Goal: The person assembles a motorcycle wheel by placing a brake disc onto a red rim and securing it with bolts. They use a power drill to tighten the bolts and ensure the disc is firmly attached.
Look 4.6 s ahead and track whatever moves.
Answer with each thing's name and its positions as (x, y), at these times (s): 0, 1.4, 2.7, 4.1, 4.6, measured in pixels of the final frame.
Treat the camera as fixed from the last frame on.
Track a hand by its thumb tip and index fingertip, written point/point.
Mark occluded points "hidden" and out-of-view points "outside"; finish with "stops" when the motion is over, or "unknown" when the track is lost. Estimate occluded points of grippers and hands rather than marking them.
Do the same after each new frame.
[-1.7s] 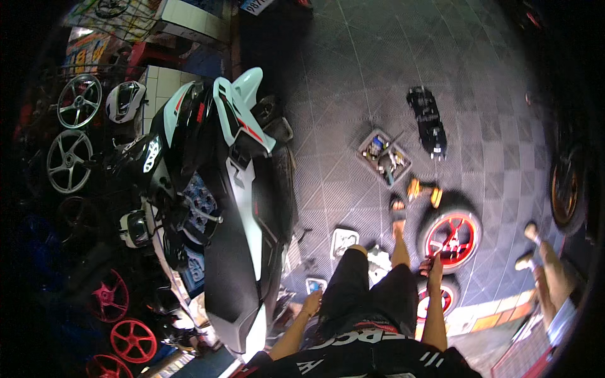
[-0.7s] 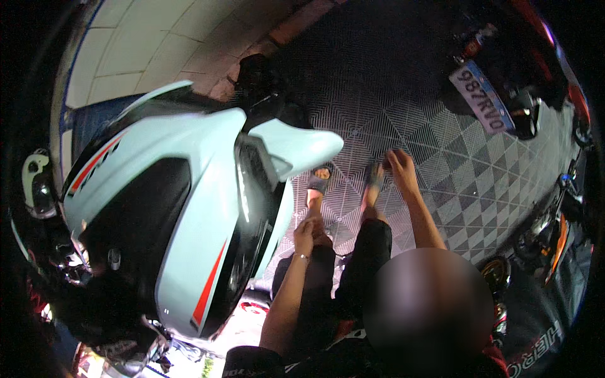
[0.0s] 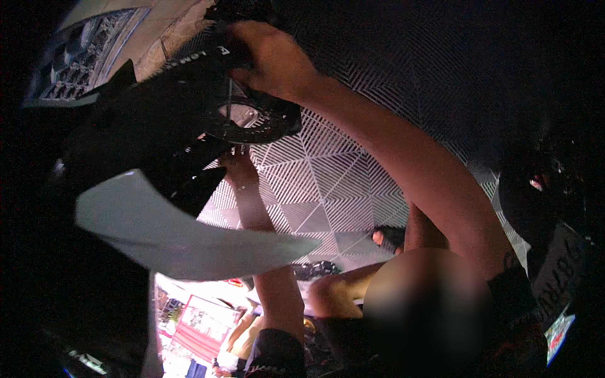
silver drilled brake disc: (251, 115) hidden (225, 341) (223, 282) (221, 280)
left hand: (216, 151)/(219, 135) (226, 125)/(253, 123) (231, 350)/(235, 340) (222, 286)/(220, 283) (221, 282)/(218, 279)
right hand: (233, 67)/(227, 31) (439, 160)/(447, 134) (202, 334)/(216, 342) (213, 277)/(210, 273) (213, 275)/(210, 271)

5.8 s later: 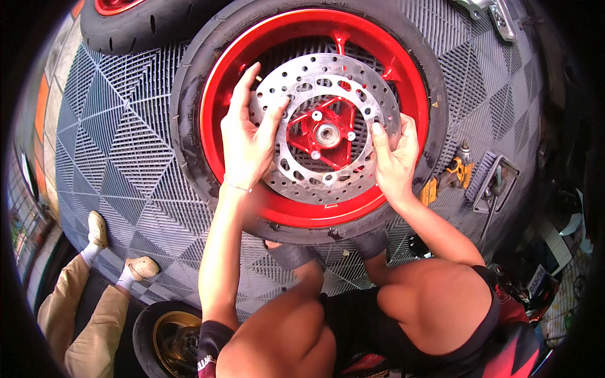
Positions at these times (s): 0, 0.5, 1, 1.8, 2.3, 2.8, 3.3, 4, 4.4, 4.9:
silver drilled brake disc: (324, 129) (322, 129) (322, 127) (323, 131) (318, 128) (320, 127) (323, 136) (325, 166) (327, 176) (306, 146)
left hand: (285, 102)/(259, 65) (281, 105)/(262, 71) (283, 103)/(256, 64) (276, 145)/(243, 116) (268, 128)/(240, 98) (265, 108)/(241, 82) (252, 85)/(246, 75) (253, 103)/(252, 86) (249, 109)/(259, 95) (249, 98)/(245, 85)
right hand: (375, 126)/(384, 113) (369, 125)/(381, 111) (374, 123)/(382, 111) (365, 98)/(368, 74) (368, 100)/(373, 80) (362, 92)/(368, 77) (361, 82)/(374, 93) (357, 106)/(373, 110) (357, 109)/(373, 113) (346, 90)/(367, 101)

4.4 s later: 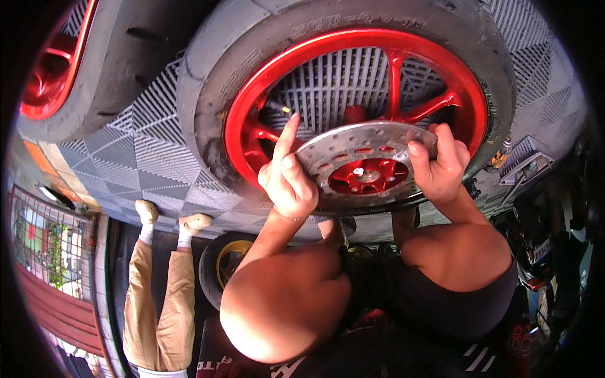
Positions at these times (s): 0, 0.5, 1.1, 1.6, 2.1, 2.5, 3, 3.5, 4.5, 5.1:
silver drilled brake disc: (366, 165) (355, 150) (378, 146) (353, 152) (367, 165) stops
metal parts tray: hidden hidden hidden hidden (523, 92) (516, 117) stops
small silver bolt: hidden hidden hidden hidden hidden hidden (520, 108) (491, 198) (445, 205) (399, 188)
left hand: (285, 154)/(289, 118) (281, 136)/(269, 106) (345, 115)/(352, 74) (320, 122)/(306, 91) (333, 157)/(317, 92) (516, 127)/(532, 122) (504, 84)/(499, 78) (508, 88)/(504, 79) (543, 121)/(545, 111) (297, 188)/(320, 184)
right hand: (403, 139)/(420, 140) (395, 119)/(416, 122) unknown

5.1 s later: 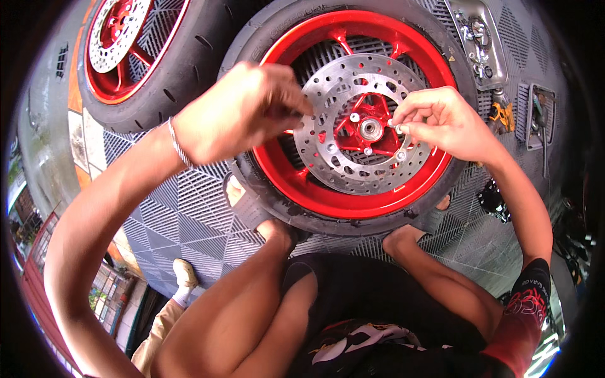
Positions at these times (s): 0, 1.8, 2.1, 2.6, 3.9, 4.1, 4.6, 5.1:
small silver bolt: (399, 129) (402, 158) (401, 157) hidden (410, 156) stops
left hand: (293, 121)/(308, 110) (318, 164)/(329, 156) (318, 157)/(325, 149) (326, 154)/(331, 146) (308, 159)/(333, 157) stops
right hand: (408, 128)/(397, 124) (413, 175)/(412, 167) (410, 175)/(411, 169) (408, 172)/(410, 164) (484, 53)/(480, 48) (487, 40)/(483, 32) (466, 33)/(469, 27) (487, 57)/(480, 49)

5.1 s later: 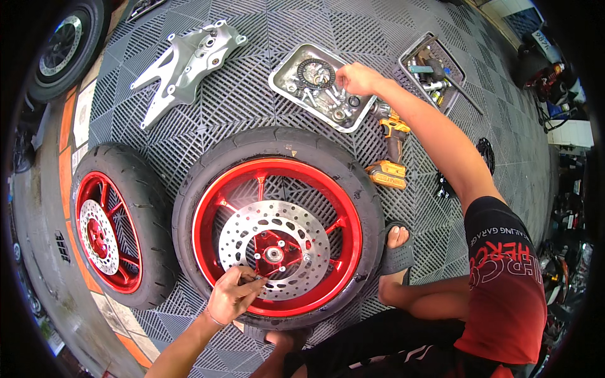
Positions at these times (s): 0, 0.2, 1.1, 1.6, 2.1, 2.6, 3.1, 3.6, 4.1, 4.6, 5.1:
small silver bolt: hidden hidden hidden (313, 90) (322, 92) (243, 201) (250, 230) (252, 227) (251, 228) stops
left hand: (258, 292)/(265, 281) (259, 290)/(263, 278) (259, 290)/(266, 276) (129, 220)/(116, 199) (161, 239)/(156, 217) (160, 238)/(164, 225) (131, 238)/(135, 226) (139, 237)/(146, 229) (152, 236)/(157, 231) (168, 240)/(171, 233) (248, 248)/(242, 237)
right hand: (350, 86)/(341, 84) (355, 96)/(343, 91) (315, 102)/(301, 93) (317, 96)/(308, 88) (328, 92)/(327, 85) (254, 196)/(245, 191) (267, 231)/(264, 226) (266, 233)/(266, 224) (261, 235)/(260, 225) (247, 237)/(265, 227) (320, 177)/(345, 163)

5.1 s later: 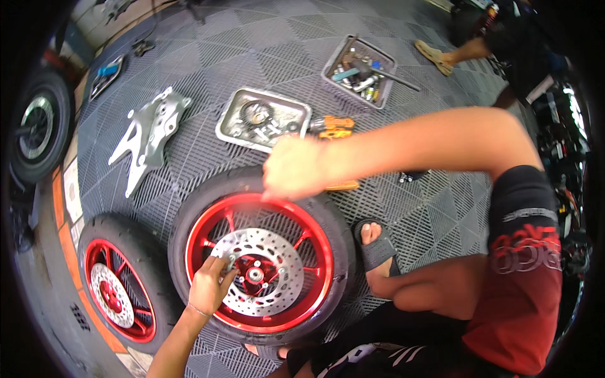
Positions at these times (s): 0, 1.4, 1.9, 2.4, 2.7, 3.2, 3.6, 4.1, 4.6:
long metal-handled hammer: (384, 75) (384, 75) (387, 79) (392, 75) (398, 63) (395, 54) stops
rubber mallet with blue handle: (352, 73) (352, 73) (352, 73) (352, 73) (377, 82) (379, 89) (391, 75) (379, 64) (379, 64)
left hand: (236, 273)/(229, 265) (304, 154)/(291, 157) (301, 157)/(292, 161) (302, 155)/(295, 159) (301, 155)/(295, 159) (300, 157)/(295, 160) (303, 157)/(296, 161) stops
right hand: (272, 200)/(292, 182) (390, 104)/(385, 89) (384, 100)/(381, 93) (393, 98)/(389, 84) (391, 94)/(386, 77) (388, 98)/(380, 88) (389, 84)/(397, 79) (386, 81)/(384, 79) (378, 93)/(379, 92)

